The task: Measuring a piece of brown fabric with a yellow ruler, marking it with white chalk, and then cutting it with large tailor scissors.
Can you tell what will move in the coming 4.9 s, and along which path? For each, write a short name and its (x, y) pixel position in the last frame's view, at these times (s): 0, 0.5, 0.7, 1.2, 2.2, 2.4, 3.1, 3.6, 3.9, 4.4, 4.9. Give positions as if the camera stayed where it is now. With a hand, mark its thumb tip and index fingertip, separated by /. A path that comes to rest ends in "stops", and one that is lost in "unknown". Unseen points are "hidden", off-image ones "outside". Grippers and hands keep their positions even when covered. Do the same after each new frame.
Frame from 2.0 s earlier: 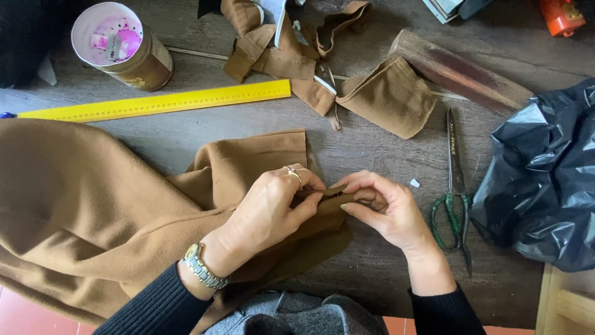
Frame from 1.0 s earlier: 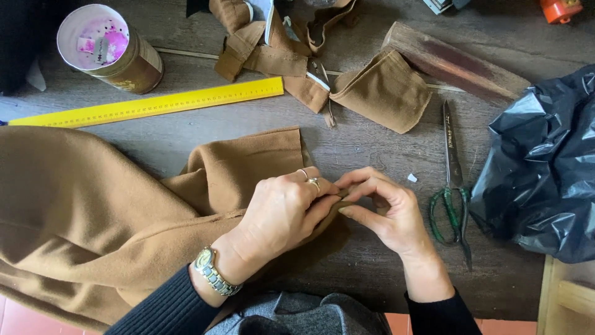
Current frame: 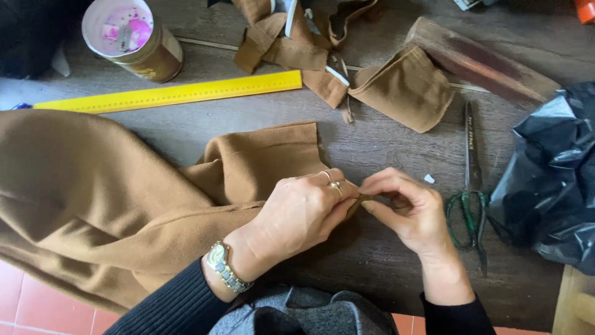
large brown fabric garment: (153, 209) (137, 208) (134, 210) (134, 208) (136, 207) (133, 208) (118, 208) (124, 212) stops
left hand: (352, 201)/(348, 200) (237, 229)/(234, 201) (273, 228)/(277, 200) (252, 230)/(249, 225) (237, 228)/(244, 221) (237, 231)/(245, 222) (230, 241)/(239, 231) (255, 248)/(263, 231) (264, 246)/(253, 242) (264, 251)/(256, 249) (264, 250)/(257, 248)
right hand: (361, 204)/(365, 192) (376, 199)/(377, 193) (375, 200)/(377, 195) (378, 201)/(376, 191) (316, 208)/(317, 182) (299, 204)/(290, 182) (302, 223)/(304, 219) (313, 230)/(316, 226) (314, 231)/(317, 226) (310, 217)/(306, 222) (302, 227)/(299, 232)

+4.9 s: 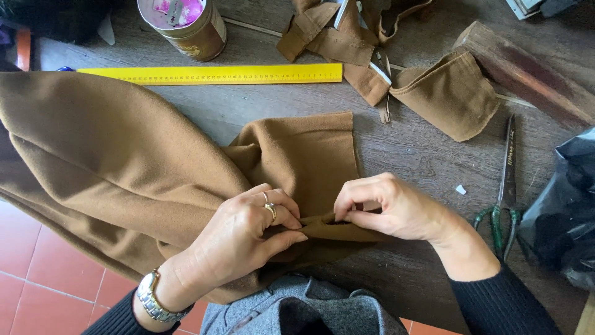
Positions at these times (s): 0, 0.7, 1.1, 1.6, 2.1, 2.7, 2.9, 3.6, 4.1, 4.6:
large brown fabric garment: (177, 181) (177, 181) (179, 180) (177, 182) (174, 182) (176, 183) (176, 182) (177, 180) (176, 188) (196, 185)
left hand: (306, 236)/(298, 233) (323, 238)/(317, 230) (316, 234)/(321, 215) (310, 230)/(296, 223) (278, 223)/(281, 212) (296, 229)/(286, 227) (296, 228)/(285, 224) (281, 224)/(280, 211) (351, 225)/(340, 216) (346, 224)/(341, 221)
right hand: (342, 218)/(340, 222) (341, 230)/(340, 227) (344, 230)/(343, 226) (342, 229)/(350, 228) (343, 226)/(352, 228) (342, 225)/(352, 229) (342, 225)/(353, 228) (345, 220)/(349, 211) (345, 223)/(357, 216) (389, 228)/(393, 217)

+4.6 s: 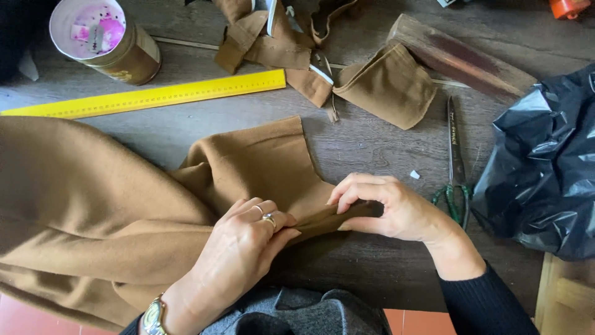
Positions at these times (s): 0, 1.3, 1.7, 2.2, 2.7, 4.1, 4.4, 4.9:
large brown fabric garment: (130, 219) (138, 220) (139, 218) (139, 218) (131, 217) (106, 243) (94, 259) (105, 260)
left hand: (298, 230)/(294, 228) (332, 216)/(334, 207) (322, 214)/(325, 209) (321, 215)/(324, 208) (317, 216)/(321, 211) (74, 231)/(79, 229) outside (118, 201)/(131, 168)
right hand: (341, 227)/(343, 215) (337, 216)/(354, 214) (359, 216)/(362, 195) (356, 208)/(357, 202) (351, 203)/(364, 208) (359, 165)/(356, 162) (370, 146)/(366, 144) (332, 173)/(331, 164)

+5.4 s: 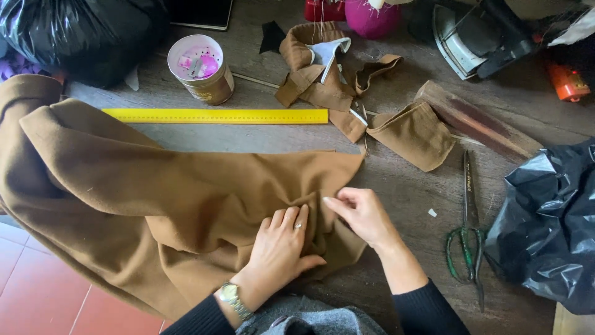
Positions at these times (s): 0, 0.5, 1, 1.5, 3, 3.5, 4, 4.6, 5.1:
large brown fabric garment: (181, 205) (180, 204) (179, 207) (165, 198) (178, 198) (177, 197) (176, 204) (196, 209) (173, 189)
left hand: (320, 260)/(303, 204) (259, 193)/(256, 188) (165, 165)/(166, 166) (235, 242)/(231, 186) (306, 183)/(298, 182) (243, 137)/(238, 132) (282, 158)/(278, 154) (142, 157)/(160, 123) outside
right hand: (326, 201)/(337, 214) (352, 200)/(349, 198) (325, 176)/(324, 188) (317, 165)/(308, 169) unknown

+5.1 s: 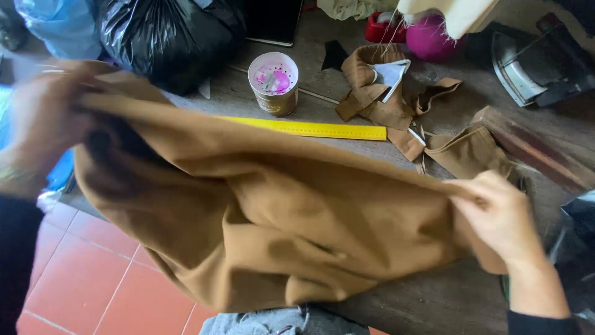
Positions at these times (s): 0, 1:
large brown fabric garment: (260, 195) (220, 188)
left hand: (95, 120)/(98, 82) (177, 194)/(186, 178)
right hand: (454, 198)/(450, 187) (416, 257)/(413, 253)

